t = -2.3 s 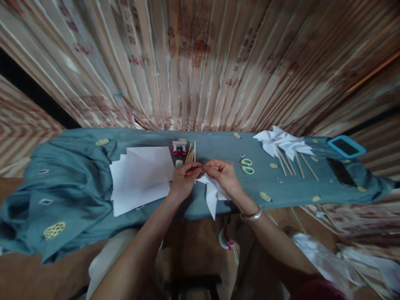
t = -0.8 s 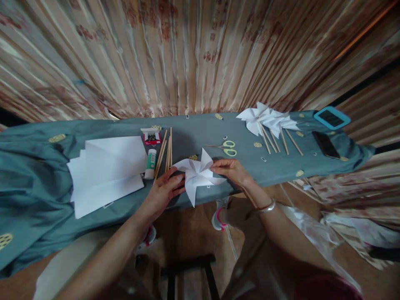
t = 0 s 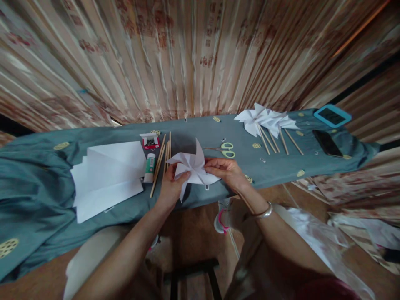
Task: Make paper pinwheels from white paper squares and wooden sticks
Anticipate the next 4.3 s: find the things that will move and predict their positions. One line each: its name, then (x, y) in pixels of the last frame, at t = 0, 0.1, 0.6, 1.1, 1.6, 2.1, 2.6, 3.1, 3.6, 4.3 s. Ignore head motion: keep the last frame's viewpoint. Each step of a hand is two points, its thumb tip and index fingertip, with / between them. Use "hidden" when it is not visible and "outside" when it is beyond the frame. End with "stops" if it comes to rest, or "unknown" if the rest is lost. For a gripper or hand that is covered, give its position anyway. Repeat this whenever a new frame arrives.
white paper pinwheel: (193, 169) (191, 165) (192, 162) stops
left hand: (191, 171)/(184, 163) (189, 169)/(178, 157) (191, 168)/(177, 147) unknown
right hand: (205, 170)/(205, 168) (210, 164)/(211, 163) (196, 169)/(192, 170) (196, 168)/(192, 169) (196, 168)/(193, 170) (197, 168)/(193, 170) (196, 169)/(193, 169) (196, 168)/(193, 169) (196, 168)/(192, 169) (197, 166)/(196, 162)

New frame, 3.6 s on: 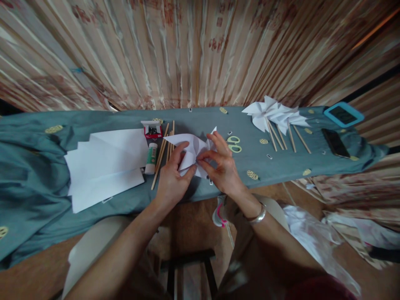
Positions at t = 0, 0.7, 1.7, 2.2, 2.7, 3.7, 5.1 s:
white paper pinwheel: (194, 152) (196, 154) (195, 155) (199, 157) (199, 155) (216, 150) (221, 188)
small metal pin: (197, 159) (199, 157) (195, 156) (199, 159) (199, 158) (216, 153) hidden
wooden stick: (159, 157) (159, 157) (159, 157) (159, 157) (159, 157) (160, 156) (195, 187)
left hand: (194, 167)/(189, 145) (196, 167)/(191, 146) (191, 162)/(181, 144) (195, 168)/(187, 146) (199, 172)/(192, 147) (165, 154)/(170, 152) (211, 165)/(211, 166)
right hand: (201, 160)/(197, 162) (202, 159)/(201, 154) (203, 169)/(198, 162) (202, 168)/(199, 159) (199, 160)/(198, 153) (217, 154)/(218, 147) (225, 191)/(225, 191)

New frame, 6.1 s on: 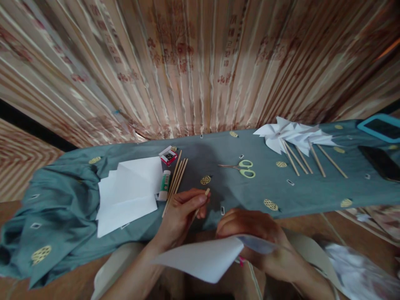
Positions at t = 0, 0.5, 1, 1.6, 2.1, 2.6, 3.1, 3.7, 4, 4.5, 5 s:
white paper pinwheel: (216, 257) (219, 248) (218, 251) (220, 244) (220, 243) (220, 241) (223, 240) (218, 203) (214, 197) stops
wooden stick: (200, 208) (218, 218) (220, 217) (221, 217) (221, 213) (222, 215) (222, 216) hidden hidden hidden hidden
left hand: (210, 196)/(211, 198) (223, 221)/(224, 215) (226, 220)/(225, 218) (224, 220)/(223, 217) (224, 216)/(225, 213) (226, 221)/(225, 215) (223, 221)/(226, 214) (214, 203)/(212, 205) (212, 200)/(210, 200) (212, 202)/(212, 198) (213, 201)/(212, 196)
right hand: (230, 246)/(218, 246) (239, 240)/(227, 226) (237, 244)/(226, 229) (238, 237)/(228, 224) (238, 238)/(228, 225) (240, 232)/(227, 221) (241, 231)/(229, 225) (218, 204)/(224, 208) (215, 199)/(217, 196) (215, 200)/(218, 202) (216, 197)/(216, 197)

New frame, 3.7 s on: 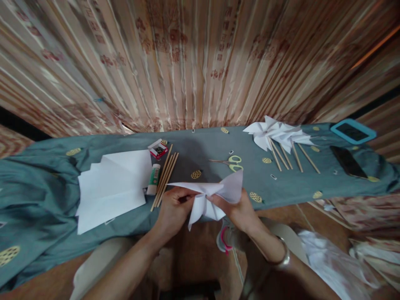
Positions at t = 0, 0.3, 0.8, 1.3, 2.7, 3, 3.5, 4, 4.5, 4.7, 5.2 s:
white paper pinwheel: (208, 196) (204, 191) (204, 192) (204, 189) (205, 187) (204, 189) (202, 185) (200, 185) stops
wooden stick: hidden hidden hidden hidden (189, 221) (190, 213) stops
left hand: (203, 196)/(202, 198) (201, 193)/(200, 194) (201, 195)/(202, 192) (203, 195)/(202, 190) (191, 182)/(194, 192) (205, 194)/(202, 193) (202, 190)/(200, 189) stops
right hand: (208, 197)/(213, 201) (205, 192)/(206, 190) (205, 193)/(207, 196) (205, 191)/(206, 191) (207, 189)/(207, 186) (204, 190)/(204, 186) (212, 183)/(208, 177) (210, 183)/(210, 169) (204, 188)/(201, 185) stops

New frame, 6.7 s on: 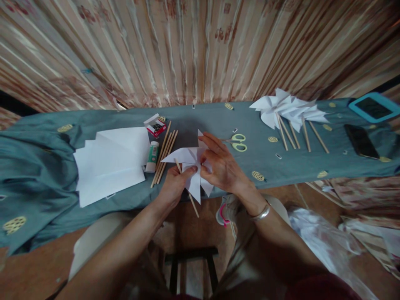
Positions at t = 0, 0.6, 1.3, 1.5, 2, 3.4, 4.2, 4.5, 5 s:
white paper pinwheel: (196, 166) (188, 161) (184, 160) (185, 161) (190, 162) (189, 160) (188, 160) (177, 153) (182, 154)
small metal pin: hidden hidden hidden hidden hidden (195, 164) (197, 169) (239, 147) (216, 163)
wooden stick: (187, 189) (182, 189) (180, 190) (179, 190) (180, 188) (179, 188) (179, 187) (171, 180) (173, 182)
left hand: (200, 168)/(198, 167) (190, 163)/(187, 161) (184, 163)/(182, 158) (185, 164)/(184, 157) (190, 166)/(188, 162) (191, 166)/(188, 159) (189, 163)/(186, 158) (179, 156)/(174, 150) (184, 158)/(180, 152)
right hand: (206, 164)/(200, 166) (221, 166)/(217, 165) (216, 166)/(221, 148) (201, 186)/(199, 170) (202, 171)/(199, 172) (198, 171)/(196, 170) (199, 171)/(198, 169) (241, 149)/(237, 149) (219, 164)/(214, 165)

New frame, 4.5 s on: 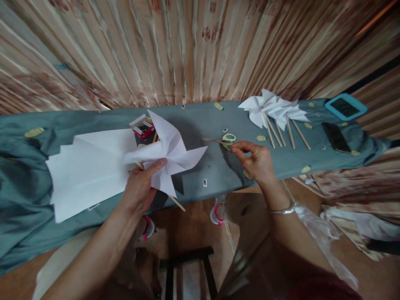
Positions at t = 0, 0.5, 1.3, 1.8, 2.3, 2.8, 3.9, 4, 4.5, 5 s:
white paper pinwheel: (166, 157) (171, 158) (177, 150) (180, 152) (178, 155) stops
small metal pin: (230, 148) (208, 164) (182, 170) (177, 165) (181, 162) stops
left hand: (169, 160)/(164, 153) (174, 161)/(170, 155) (179, 159)/(175, 154) (180, 162)/(179, 158) (182, 162)/(181, 158) (183, 163)/(182, 163) stops
right hand: (232, 149)/(228, 149) (211, 165)/(206, 166) (189, 175)/(181, 176) (182, 169)/(178, 171) (187, 165)/(183, 166) stops

